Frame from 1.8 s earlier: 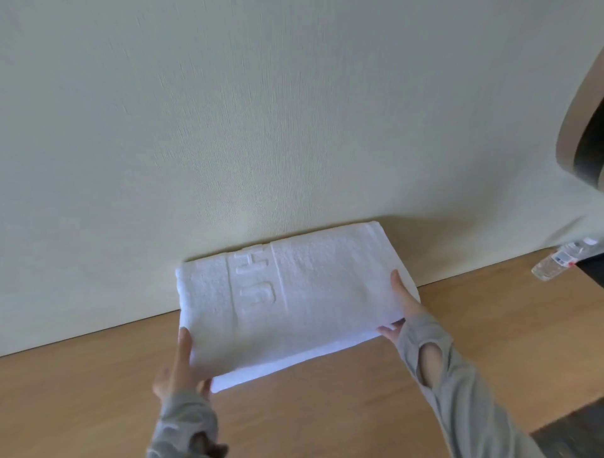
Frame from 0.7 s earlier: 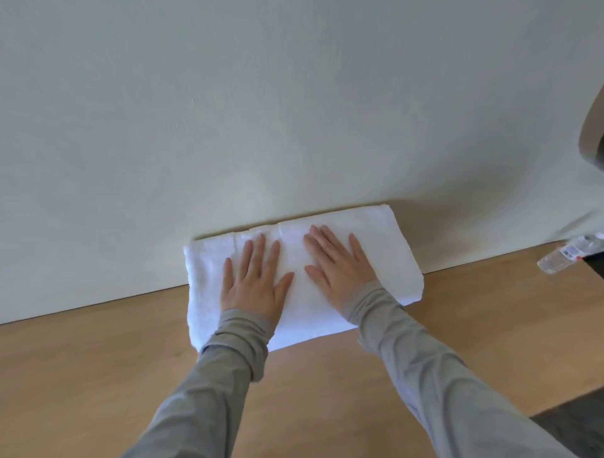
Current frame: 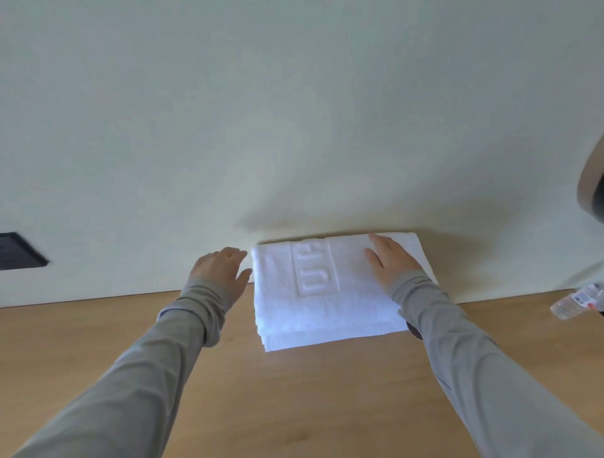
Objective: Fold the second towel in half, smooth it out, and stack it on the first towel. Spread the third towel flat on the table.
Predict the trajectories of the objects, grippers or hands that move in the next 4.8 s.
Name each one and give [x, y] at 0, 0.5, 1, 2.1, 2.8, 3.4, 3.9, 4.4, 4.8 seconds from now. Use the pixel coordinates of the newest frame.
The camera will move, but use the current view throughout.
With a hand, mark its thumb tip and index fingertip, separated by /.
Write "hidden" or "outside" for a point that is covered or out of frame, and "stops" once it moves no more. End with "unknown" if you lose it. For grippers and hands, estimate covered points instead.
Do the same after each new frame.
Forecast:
left hand: [248, 265]/[245, 247] outside unknown
right hand: [369, 249]/[371, 233] [101, 221]/[118, 191] outside outside outside outside outside outside outside

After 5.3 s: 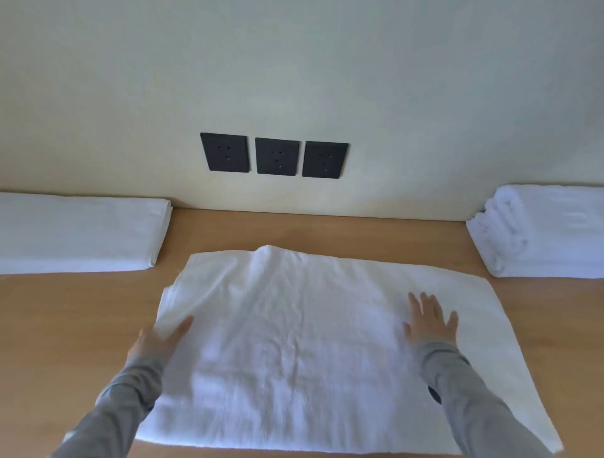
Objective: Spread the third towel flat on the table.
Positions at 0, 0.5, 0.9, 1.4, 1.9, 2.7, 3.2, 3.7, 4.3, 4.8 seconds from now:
large white bath towel: [330, 354] [322, 328] [294, 309] [280, 303] [277, 306] [271, 318] [268, 327] [270, 336] [282, 327] [317, 342]
left hand: [193, 317]/[158, 335] [181, 329]/[148, 313] [181, 271]/[176, 272] [190, 257]/[180, 252] [194, 255]/[189, 245] [166, 309]/[173, 300] [155, 344]/[144, 368] [135, 403]/[113, 431] [131, 390]/[123, 384] [167, 400]/[145, 374]
right hand: [406, 316]/[415, 289] [283, 305]/[281, 281] [209, 255]/[213, 238] [195, 253]/[197, 252] [192, 249]/[194, 246] [188, 244]/[184, 238] [182, 242]/[179, 235] [181, 251]/[183, 248] [172, 258]/[179, 248] [192, 255]/[188, 234]

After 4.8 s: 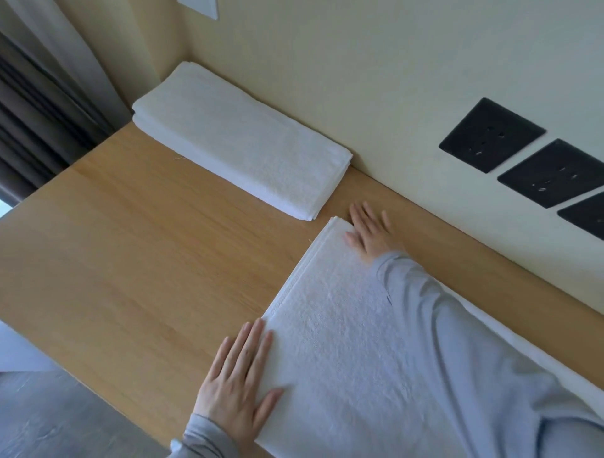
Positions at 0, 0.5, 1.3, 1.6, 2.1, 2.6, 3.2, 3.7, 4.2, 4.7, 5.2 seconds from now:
left hand: [282, 382]/[264, 333] [281, 380]/[264, 332] [282, 375]/[263, 330] [363, 354]/[339, 321] [358, 358]/[338, 313] [357, 359]/[339, 314] [362, 360]/[336, 318] [411, 362]/[373, 319] [504, 385]/[483, 341] stops
right hand: [350, 230]/[354, 203] [398, 287]/[404, 258] [434, 380]/[458, 350] [341, 381]/[345, 346] [481, 325]/[494, 300] [388, 439]/[393, 390] [375, 448]/[380, 399] [524, 428]/[545, 396] [532, 413]/[529, 373] [590, 429]/[603, 395] outside

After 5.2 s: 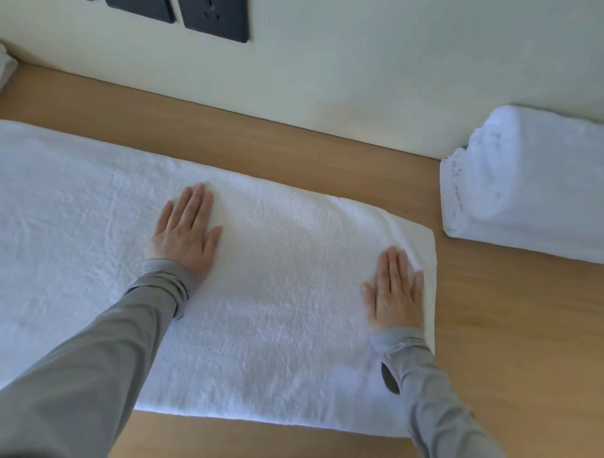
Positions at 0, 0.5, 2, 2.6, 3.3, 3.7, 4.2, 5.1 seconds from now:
large white bath towel: [189, 283] [189, 283] [239, 288] [234, 284] [228, 282] [218, 283] [223, 278] [216, 288]
left hand: [216, 225]/[204, 192] [216, 225]/[205, 192] [321, 261]/[304, 236] [319, 262]/[304, 235] stops
right hand: [370, 282]/[389, 254] [319, 353]/[336, 314] [428, 229]/[430, 229] [422, 241]/[415, 248] [423, 247]/[429, 223] [409, 233]/[412, 216] [352, 269]/[366, 242] [381, 238]/[383, 209]

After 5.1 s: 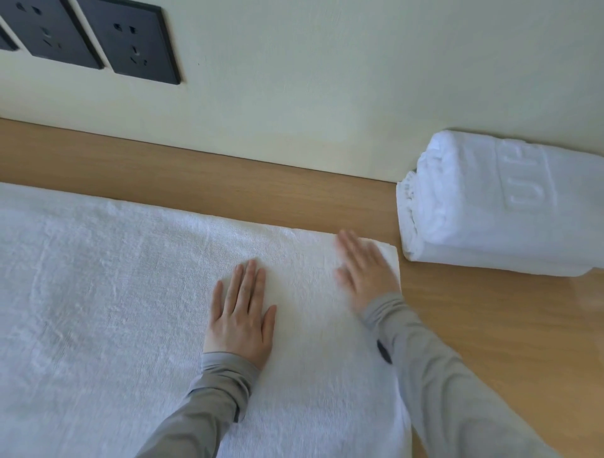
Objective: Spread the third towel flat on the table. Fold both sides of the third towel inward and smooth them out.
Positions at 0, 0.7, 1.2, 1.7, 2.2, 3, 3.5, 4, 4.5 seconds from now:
large white bath towel: [170, 326] [170, 326] [170, 326] [170, 326] [163, 334] [184, 347] [189, 333] [137, 329] [62, 317]
left hand: [269, 302]/[256, 271] [270, 303]/[256, 268] [270, 305]/[256, 268] [270, 303]/[257, 271] [276, 346]/[236, 330] [369, 448]/[376, 456] outside outside outside
right hand: [338, 267]/[339, 237] [371, 309]/[385, 279] [390, 416]/[406, 378] [355, 256]/[360, 230] [364, 250]/[358, 230] [356, 255]/[358, 226] [356, 229]/[351, 208] [218, 178]/[217, 174] outside

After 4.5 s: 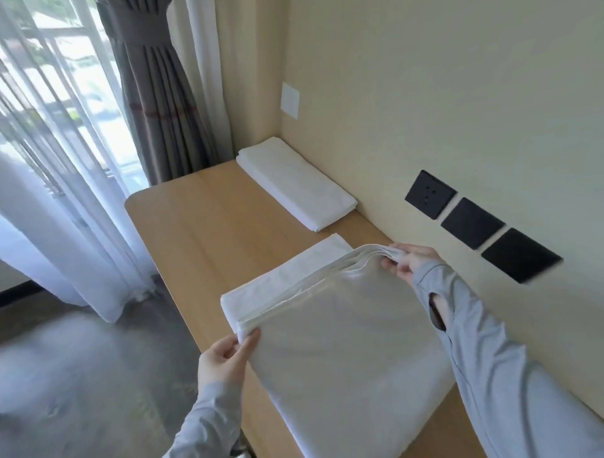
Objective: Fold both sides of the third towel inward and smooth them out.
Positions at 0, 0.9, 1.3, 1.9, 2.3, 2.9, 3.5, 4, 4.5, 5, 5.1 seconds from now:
large white bath towel: [340, 349] [314, 313] [312, 309] stops
left hand: [259, 332]/[243, 359] [235, 293]/[226, 298] [231, 288]/[224, 293] [230, 285]/[227, 279] [275, 280]/[257, 279] [267, 269]/[246, 278] [247, 267]/[227, 284] [268, 280]/[266, 273] [267, 287]/[251, 276] [268, 287]/[252, 272] [269, 286]/[252, 267]
right hand: [394, 269]/[386, 251] [342, 241]/[344, 242] [332, 230]/[340, 232] [331, 235]/[326, 221] [292, 247]/[305, 250] [284, 246]/[299, 238] [304, 227]/[321, 234] [275, 266]/[268, 256] [325, 239]/[328, 221] [345, 282]/[350, 259] [366, 276]/[376, 257]

